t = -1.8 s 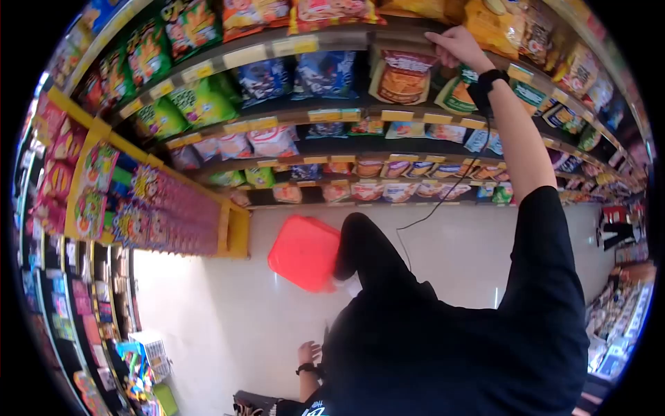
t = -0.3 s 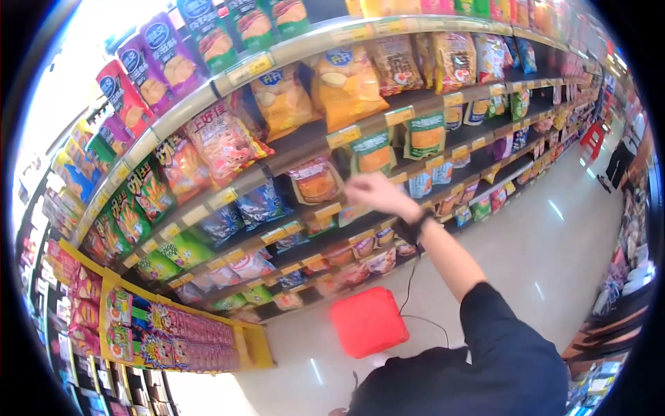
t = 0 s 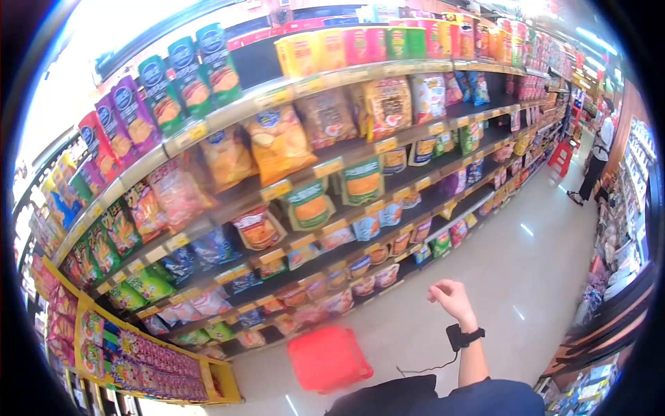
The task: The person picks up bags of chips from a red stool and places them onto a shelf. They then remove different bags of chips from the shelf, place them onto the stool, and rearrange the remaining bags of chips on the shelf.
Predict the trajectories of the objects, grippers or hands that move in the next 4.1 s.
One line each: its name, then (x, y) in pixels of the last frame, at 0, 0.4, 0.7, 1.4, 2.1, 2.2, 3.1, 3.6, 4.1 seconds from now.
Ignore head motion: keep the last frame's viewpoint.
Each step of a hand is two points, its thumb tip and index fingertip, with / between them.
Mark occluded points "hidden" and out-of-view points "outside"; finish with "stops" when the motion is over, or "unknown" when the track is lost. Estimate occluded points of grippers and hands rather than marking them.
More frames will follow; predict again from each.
left hand: (313, 414)/outside (357, 381)/(358, 387) (386, 353)/(383, 360) (458, 275)/(458, 278) (500, 201)/(500, 203) (505, 198)/(504, 199) (500, 140)/(498, 140) (492, 125)/(487, 126) (498, 126)/(494, 129)
right hand: (443, 284)/(441, 287) (476, 327)/(473, 322) (510, 331)/(512, 327) (529, 256)/(529, 253) (536, 205)/(533, 204) (536, 206)/(533, 204) (509, 132)/(507, 131) (493, 120)/(491, 119) (497, 126)/(494, 125)

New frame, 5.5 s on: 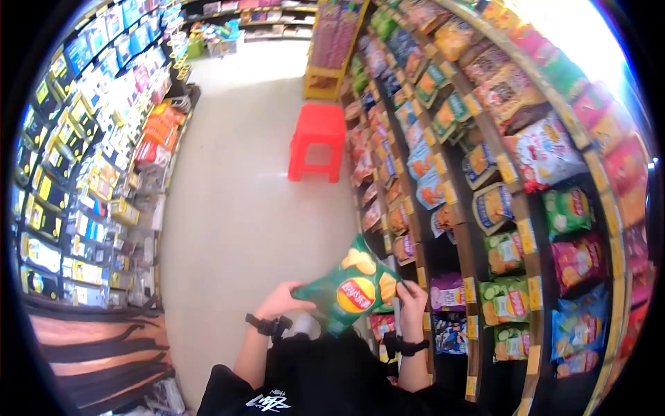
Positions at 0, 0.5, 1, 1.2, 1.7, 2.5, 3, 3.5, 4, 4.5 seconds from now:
dark green Lay's chip bag: (351, 288) (325, 190) (288, 124) (284, 100) (309, 82) (315, 93) (321, 105) stops
left hand: (313, 303)/(313, 287) (274, 184)/(277, 182) (250, 133)/(254, 132) (248, 109)/(252, 110) (281, 79)/(282, 81) (297, 93)/(297, 98) (306, 104)/(306, 109) (307, 90)/(306, 94) (362, 118)/(361, 121) (397, 202)/(395, 205)
right hand: (398, 283)/(396, 282) (363, 194)/(361, 192) (325, 118)/(325, 123) (319, 96)/(321, 99) (338, 89)/(339, 92) (334, 95)/(336, 96) (339, 107)/(341, 110) (338, 125)/(339, 127) (362, 195)/(364, 198) (311, 281)/(311, 279)

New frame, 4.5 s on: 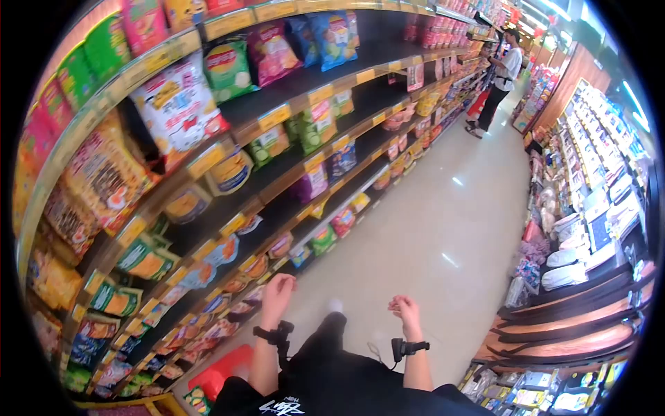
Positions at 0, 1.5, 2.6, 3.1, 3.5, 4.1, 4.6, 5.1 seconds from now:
light green Lay's cucumber chip bag: (316, 127) (323, 126) (324, 158) (351, 149) (362, 180) (354, 277) (352, 386) (303, 400)
left hand: (289, 277)/(292, 277) (307, 150)/(292, 144) (332, 186)/(319, 184) (353, 186)/(336, 183) (371, 218)/(351, 220) (369, 313)/(345, 316) (363, 388)/(338, 386) outside/(308, 415)
right hand: (398, 294)/(395, 295) (340, 131)/(336, 118) (353, 180)/(348, 164) (367, 161)/(355, 143) (371, 182)/(351, 172) (362, 260)/(330, 252) (346, 338)/(312, 331) (273, 359)/(275, 357)

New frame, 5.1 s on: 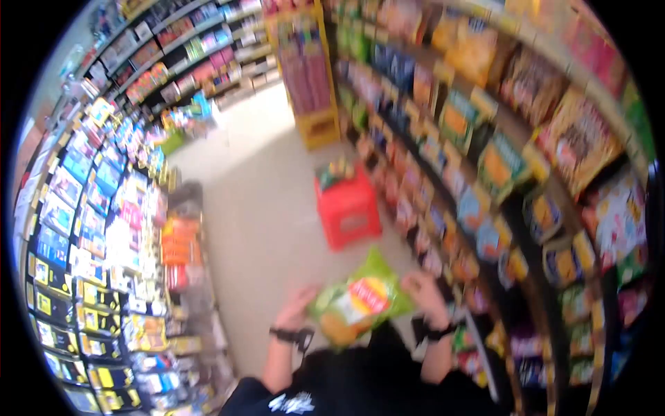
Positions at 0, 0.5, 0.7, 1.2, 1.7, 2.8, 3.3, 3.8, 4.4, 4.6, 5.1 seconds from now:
light green Lay's cucumber chip bag: (361, 300) (412, 228) (399, 217) (358, 202) (340, 186) (345, 192) stops
left hand: (316, 293)/(325, 285) (367, 219)/(370, 215) (362, 207)/(363, 204) (336, 193)/(332, 195) (330, 189)/(317, 191) (430, 296)/(429, 299) (466, 348)/(464, 347) (520, 368)/(519, 366) (522, 371)/(519, 367) (504, 384)/(500, 380) (486, 373)/(485, 368)
right hand: (404, 281)/(404, 283) (450, 220)/(450, 225) (437, 210)/(438, 213) (385, 203)/(385, 206) (372, 197)/(373, 196) (435, 361)/(435, 356) (442, 408)/(442, 403) (528, 401)/(531, 403) (575, 377)/(585, 379) (573, 376)/(580, 377) (571, 384)/(579, 382)

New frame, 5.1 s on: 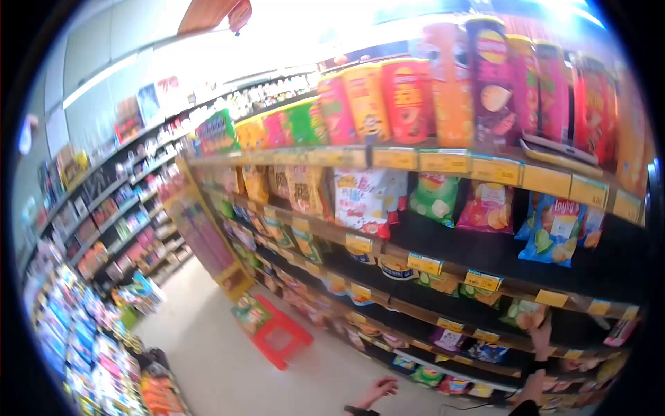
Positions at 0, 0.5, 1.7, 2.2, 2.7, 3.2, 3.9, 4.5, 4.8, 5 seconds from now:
light green Lay's cucumber chip bag: (523, 313) (471, 346) (221, 371) (240, 330) (247, 311) stops
left hand: (392, 380)/(396, 378) (333, 378)/(338, 377) (224, 381)/(221, 380) (234, 338)/(237, 340) (240, 318)/(242, 319) (240, 317)/(243, 318) (263, 338)/(261, 342) (327, 351)/(323, 359) (363, 338)/(365, 341) (377, 317)/(380, 318)
right hand: (529, 317)/(542, 305) (457, 363)/(448, 355) (227, 369)/(225, 362) (240, 330)/(244, 323) (244, 311)/(250, 303) (259, 320)/(266, 318) (310, 390)/(315, 389) outside outside (413, 408)/(416, 407)

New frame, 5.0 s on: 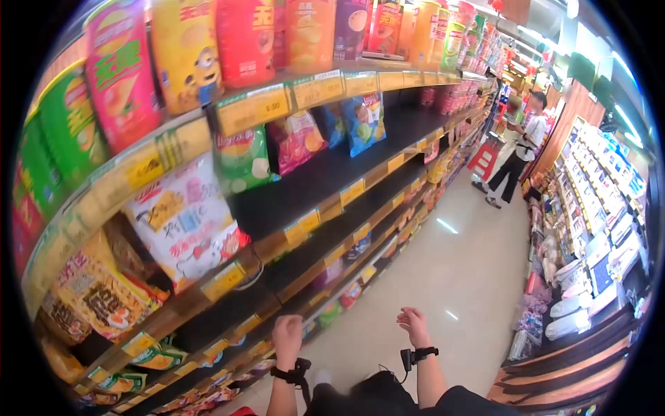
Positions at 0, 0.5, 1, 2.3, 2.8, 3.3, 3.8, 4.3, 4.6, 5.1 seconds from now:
light green Lay's cucumber chip bag: (325, 212) (325, 212) hidden hidden (364, 218) (369, 301) (366, 383) outside outside outside
left hand: (299, 318)/(298, 317) (338, 256)/(331, 250) (331, 240)/(319, 234) (341, 220)/(329, 223) (377, 231)/(365, 237) (385, 312)/(360, 315) (379, 389)/(361, 397) outside outside outside
right hand: (407, 309)/(403, 308) (447, 247)/(441, 244) (408, 219)/(403, 215) (352, 211)/(343, 205) (386, 210)/(373, 209) (399, 279)/(374, 272) (381, 350)/(355, 353) (326, 404)/(304, 414) outside outside

